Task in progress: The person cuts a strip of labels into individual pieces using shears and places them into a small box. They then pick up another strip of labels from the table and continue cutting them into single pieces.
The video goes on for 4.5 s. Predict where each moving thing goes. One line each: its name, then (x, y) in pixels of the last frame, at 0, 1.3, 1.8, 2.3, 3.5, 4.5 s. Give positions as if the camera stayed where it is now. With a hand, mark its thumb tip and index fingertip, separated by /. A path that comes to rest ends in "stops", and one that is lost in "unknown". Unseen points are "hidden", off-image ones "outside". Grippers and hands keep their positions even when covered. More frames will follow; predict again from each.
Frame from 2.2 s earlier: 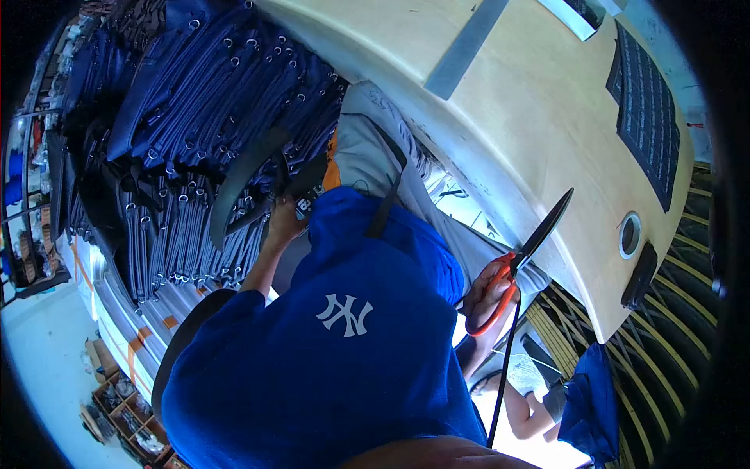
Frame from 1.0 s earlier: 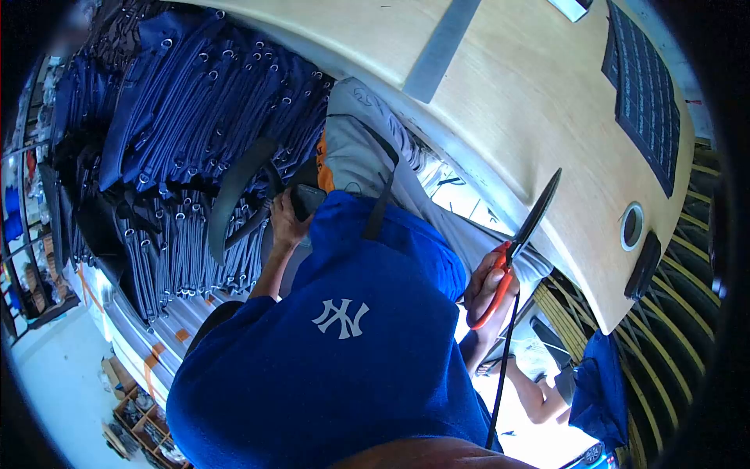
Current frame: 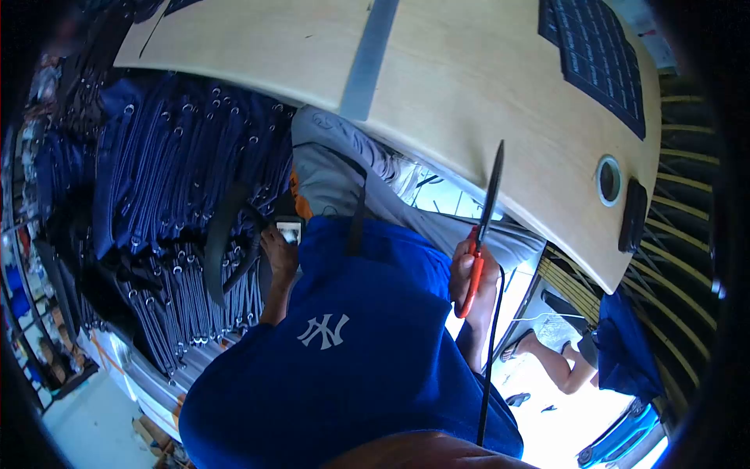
orange-handled shears: (479, 238) (465, 231) (460, 228) (462, 245) (480, 248) (497, 272)
black EPSON label strip: hidden hidden hidden outside (516, 96) (509, 173)
left hand: (301, 238)/(270, 223) (304, 224)/(268, 216) (286, 142)/(248, 113) outside (488, 148)/(490, 114) (456, 200)/(480, 172)
right hand: (464, 253)/(457, 265) (445, 244)/(445, 257) (434, 243)/(438, 255) (447, 255)/(442, 268) (456, 263)/(462, 270) (485, 305)/(463, 296)

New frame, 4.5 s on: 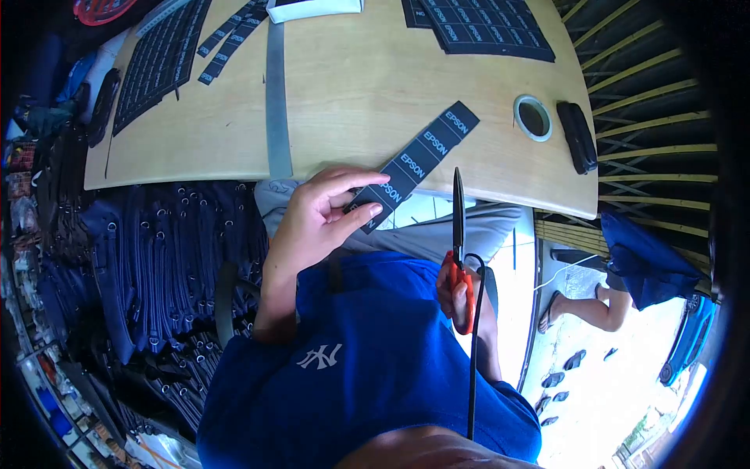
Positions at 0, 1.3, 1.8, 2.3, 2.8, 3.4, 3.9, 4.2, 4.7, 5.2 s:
orange-handled shears: (458, 253) (450, 293) (442, 283) stops
black EPSON label strip: (412, 165) (433, 197) (438, 207) (435, 205) (435, 203) (434, 201) (433, 201) (434, 202) (431, 201) (429, 198)
left hand: (377, 209)/(387, 177) (393, 253)/(411, 204) (395, 263)/(416, 213) (394, 260)/(414, 207) (393, 257)/(412, 205) (397, 251)/(412, 201) (395, 254)/(413, 203) (393, 258)/(412, 204) (391, 253)/(408, 204) (391, 252)/(407, 202)
right hand: (455, 287)/(441, 289) (459, 330)/(448, 319) (441, 305)/(444, 312) (439, 300)/(443, 313) (442, 299)/(449, 314) (441, 300)/(446, 315) (440, 301)/(446, 314) (440, 300)/(450, 315) stops

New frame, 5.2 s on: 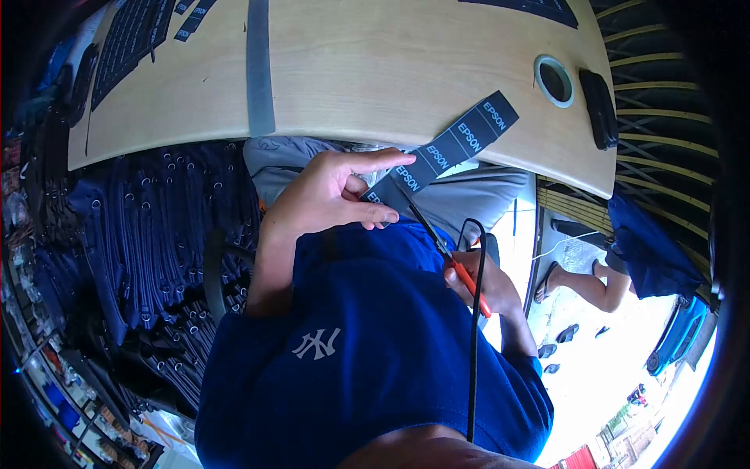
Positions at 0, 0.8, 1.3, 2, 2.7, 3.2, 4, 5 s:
orange-handled shears: (442, 249) (440, 251) (443, 250) (441, 248) (439, 244) (450, 234) (431, 226) (418, 192)
black EPSON label strip: (438, 157) (437, 158) (435, 157) (439, 161) (445, 120) outside outside (440, 153)
single black EPSON label: hidden hidden hidden hidden (381, 187) (335, 88) outside outside
left hand: (392, 218)/(411, 160) (389, 220)/(411, 159) (389, 220)/(409, 161) (391, 228)/(416, 165) (383, 210)/(407, 140) (352, 95)/(330, 29) (394, 34)/(380, 11) (348, 182)/(365, 172)
right hand: (441, 275)/(456, 286) (447, 292)/(453, 288) (450, 286)/(451, 287) (445, 270)/(450, 284) (438, 271)/(453, 281) (446, 268)/(448, 270) (426, 258)/(435, 248) (386, 230)/(380, 212)

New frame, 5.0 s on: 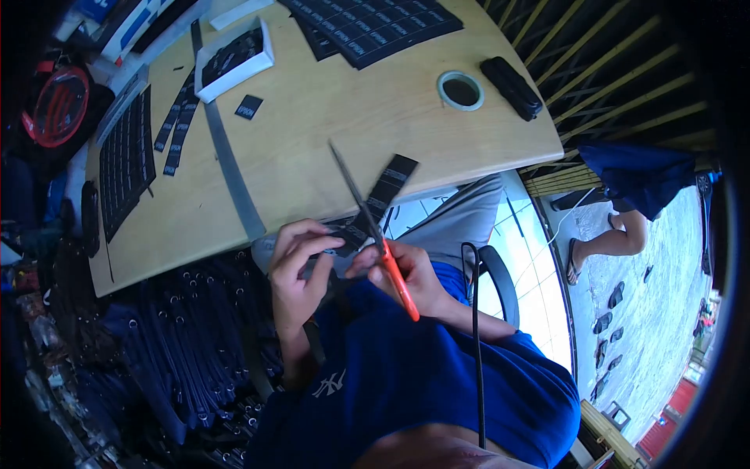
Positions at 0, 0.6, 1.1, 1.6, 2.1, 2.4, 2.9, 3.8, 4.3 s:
orange-handled shears: (380, 240) (371, 223) (384, 234) (388, 228) (412, 249) (424, 285) stops
black EPSON label strip: (377, 205) (334, 223) (326, 232) (352, 223) (326, 222) (313, 233) (349, 245) (354, 244) (356, 245)
left hand: (328, 253)/(335, 241) (320, 277)/(309, 222) (350, 277)/(348, 224) (360, 273)/(358, 230) (341, 269)/(334, 218) (328, 278)/(327, 217) (341, 302)/(363, 248) (347, 300)/(370, 243) (348, 300)/(370, 244)
right hand: (366, 277)/(358, 266) (349, 251)/(356, 247) (370, 267)/(374, 260) (367, 263)/(369, 249) (399, 301)/(407, 258) (429, 323)/(429, 282) (438, 322)/(428, 298) stops

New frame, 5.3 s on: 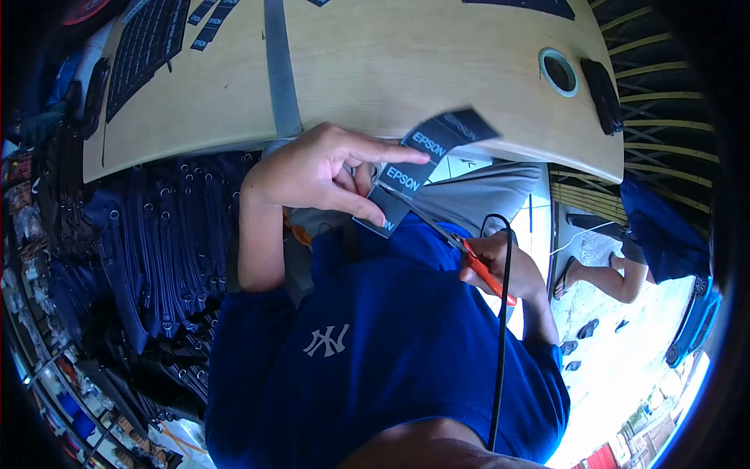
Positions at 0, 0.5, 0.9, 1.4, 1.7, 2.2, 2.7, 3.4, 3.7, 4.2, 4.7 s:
orange-handled shears: (456, 244) (465, 240) (487, 197) (490, 183) (486, 191) (473, 240) (466, 245) (467, 250) (467, 249) (465, 249) (477, 242)
black EPSON label strip: (424, 148) outside (409, 35) (441, 163) (434, 164) (400, 152) (423, 195) (426, 200) (426, 199) (427, 198) (416, 124)
single black EPSON label: (382, 212) (385, 41) stops
left hand: (374, 221)/(421, 161) (369, 20)/outside (400, 98)/(404, 37) (437, 204)/(449, 146) (422, 207)/(441, 162) (383, 190)/(406, 131) (401, 233)/(442, 184) (401, 239)/(453, 186) (403, 238)/(453, 183) (398, 235)/(450, 186) (378, 199)/(419, 134)
right hand: (460, 280)/(472, 273) (465, 279)/(468, 273) (502, 230)/(459, 247) (442, 203)/(452, 199) (455, 226)/(457, 208) (486, 291)/(465, 248) (484, 296)/(466, 262) (481, 296)/(469, 271) (479, 290)/(475, 274) (468, 281)/(481, 275) (477, 281)/(489, 274)

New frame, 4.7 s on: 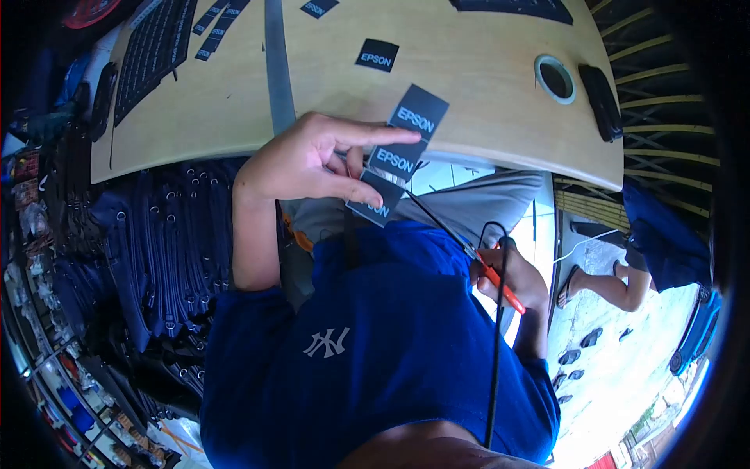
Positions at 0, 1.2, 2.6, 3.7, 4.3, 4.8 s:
orange-handled shears: (471, 251) (484, 196) (463, 255) stops
black EPSON label strip: (407, 135) (426, 152) (420, 205) (426, 202) (425, 201) (420, 185)
single black EPSON label: (375, 198) (381, 64) stops
left hand: (369, 208)/(410, 145) (422, 181)/(416, 106) (400, 235)/(440, 180) (410, 228)/(446, 174) (409, 224)/(445, 174) (402, 212)/(434, 157)
right hand: (470, 290)/(484, 282) (479, 245)/(445, 214) (470, 299)/(454, 275) (471, 295)/(458, 281) (458, 287)/(463, 281) (455, 279)/(471, 283)

